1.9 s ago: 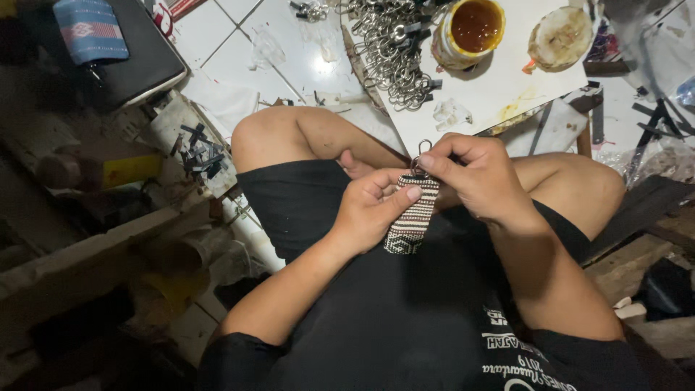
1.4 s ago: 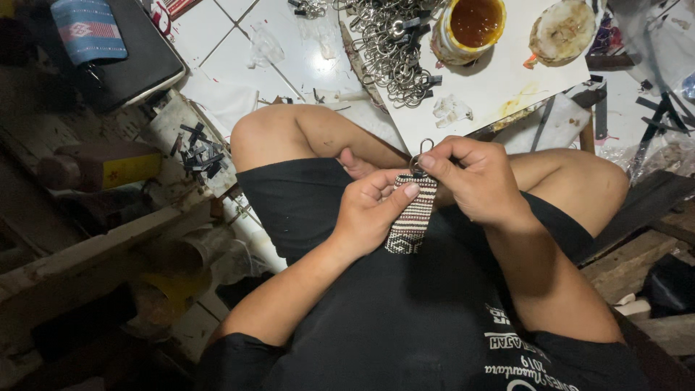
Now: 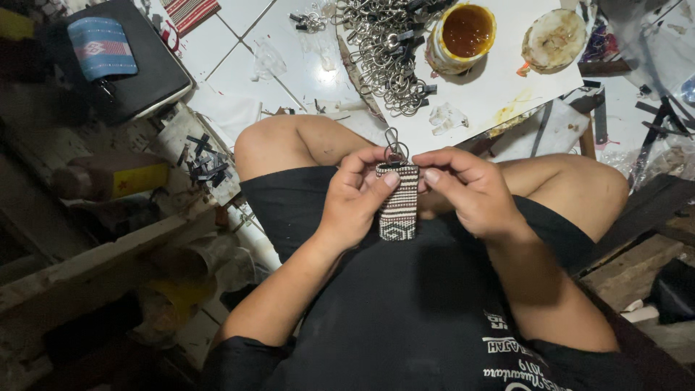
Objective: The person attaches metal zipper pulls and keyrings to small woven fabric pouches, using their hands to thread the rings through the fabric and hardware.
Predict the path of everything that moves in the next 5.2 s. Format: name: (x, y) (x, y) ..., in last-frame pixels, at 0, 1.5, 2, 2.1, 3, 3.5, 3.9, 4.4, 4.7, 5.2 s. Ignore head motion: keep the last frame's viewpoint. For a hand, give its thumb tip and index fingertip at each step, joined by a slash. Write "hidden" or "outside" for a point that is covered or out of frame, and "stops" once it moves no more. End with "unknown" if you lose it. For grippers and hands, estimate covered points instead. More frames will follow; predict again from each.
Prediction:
brown and white striped woven pouch: (397, 201) (391, 185) (393, 168) (395, 168) (389, 149) (404, 142) (404, 156) (410, 173) (421, 203) (419, 227)
left hand: (402, 179)/(395, 155) (390, 176)/(383, 149) (389, 166)/(383, 171) (389, 164)/(384, 168) (391, 164)/(387, 182) (387, 163)/(384, 169) (375, 149)/(376, 148) (397, 169)/(396, 159) (397, 174)/(396, 159) (401, 194)/(401, 188)
right hand: (431, 173)/(421, 161) (395, 187)/(401, 161) (396, 169)/(399, 152) (398, 165)/(403, 144) (391, 177)/(407, 136) (450, 142)/(442, 137) (419, 170)/(426, 141) (420, 180)/(423, 151) (429, 174)/(419, 160) (424, 194)/(419, 189)

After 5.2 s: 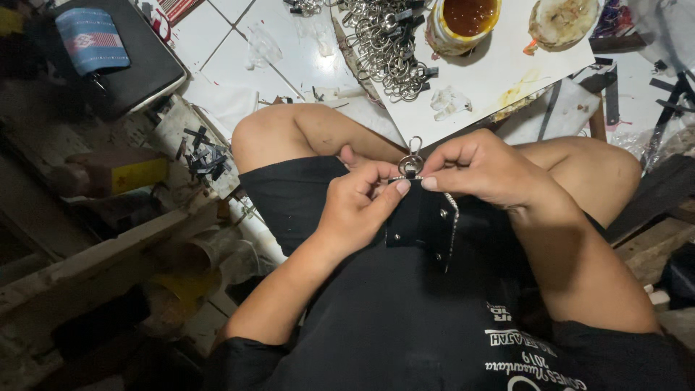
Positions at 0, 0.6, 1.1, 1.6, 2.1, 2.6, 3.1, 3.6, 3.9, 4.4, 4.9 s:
brown and white striped woven pouch: (420, 217) (423, 225) (423, 208) (414, 199) (266, 126) (74, 40) (97, 54) stops
metal keyring clasp: (305, 5) (305, 5) (305, 5) (305, 5) (305, 5) (305, 5) (305, 5) (305, 5) (309, 23) (278, 15) (326, 158)
small clear plastic bag: (319, 33) (319, 33) (319, 33) (319, 33) (319, 33) (319, 33) (319, 33) (319, 33) (324, 29) (292, 1) (363, 136)
left hand: (401, 184)/(401, 177) (408, 187)/(406, 189) (414, 170)/(409, 165) (400, 177)/(398, 156) (239, 117)/(230, 106) (77, 57)/(71, 42) (103, 53)/(80, 58) (296, 24)/(302, 4) (310, 32)/(302, 24) (282, 26)/(271, 26) (328, 165)/(319, 151)
right hand: (425, 182)/(420, 177) (423, 187)/(423, 190) (426, 164)/(429, 161) (417, 166)/(426, 161) (425, 149)/(424, 137) (479, 175)/(477, 166) (570, 174)/(611, 169) (572, 173)/(611, 165) (572, 175)/(609, 166) (572, 176)/(609, 170) (355, 175)/(352, 139)

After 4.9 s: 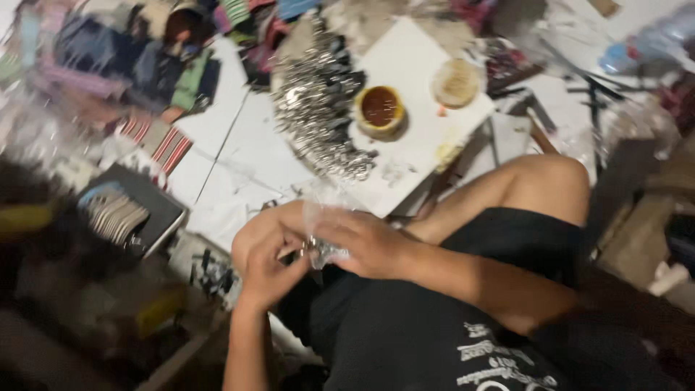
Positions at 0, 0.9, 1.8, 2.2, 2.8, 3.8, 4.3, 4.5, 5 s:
metal keyring clasp: (308, 247) (314, 159) hidden hidden hidden hidden hidden hidden hidden
small clear plastic bag: (328, 223) (604, 131) hidden hidden hidden hidden hidden hidden hidden
crumpled clear plastic scrap: (235, 174) (235, 174) (235, 174) (251, 181) (319, 197) hidden hidden hidden hidden
left hand: (312, 251)/(301, 242) (323, 156)/(310, 165) (216, 179)/(203, 177) (259, 190)/(243, 174) (319, 199)/(315, 197) (422, 248)/(415, 213) (410, 257)/(406, 228) (407, 262)/(407, 237) (245, 370)/(228, 379)
right hand: (334, 255)/(319, 229) (568, 148)/(627, 121) (562, 155)/(578, 145) (566, 154)/(576, 150) (563, 155)/(566, 156) (409, 256)/(402, 254) (402, 267)/(384, 262) (400, 270)/(387, 261) (409, 244)/(401, 234)

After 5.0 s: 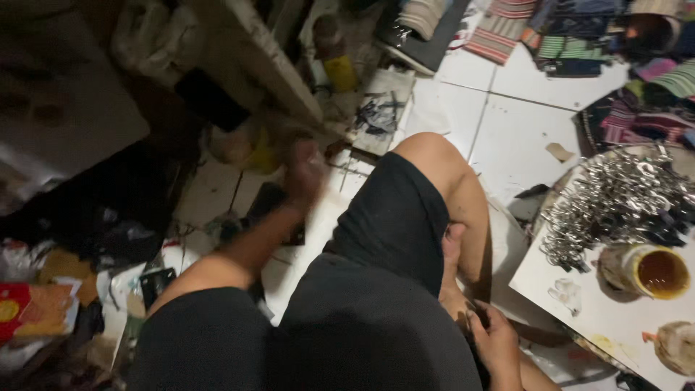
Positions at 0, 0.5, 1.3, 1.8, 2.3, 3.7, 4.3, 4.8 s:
left hand: (313, 171)/(305, 157) (234, 90)/(181, 108) (221, 80)/(178, 102) (237, 102)/(182, 117) (226, 111)/(179, 114) (416, 178)/(432, 169) (451, 148)/(461, 143) (438, 147)/(458, 143)
right hand: (471, 313)/(474, 301) (467, 312)/(473, 304) (468, 313)/(474, 305) (470, 312)/(476, 305) (479, 322)/(485, 334) (536, 382)/(543, 383) outside (664, 347)/outside

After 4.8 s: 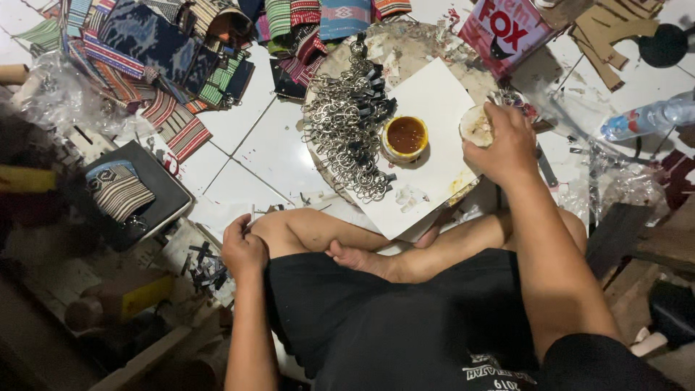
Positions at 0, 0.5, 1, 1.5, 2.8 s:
glue-stained round jar lid: (479, 125) (419, 132) (406, 133) (426, 118) (466, 91)
yellow-rimmed glue jar: (405, 139) (405, 139) (405, 139) (420, 125) (459, 102)
left hand: (246, 239)/(249, 219) (244, 238)/(249, 217) (247, 230)/(249, 213) (261, 219)/(252, 214) (264, 220)/(253, 215)
right hand: (465, 146)/(488, 106) (410, 157)/(419, 115) (396, 155)/(399, 128) (406, 138)/(426, 107) (465, 152)/(476, 138)

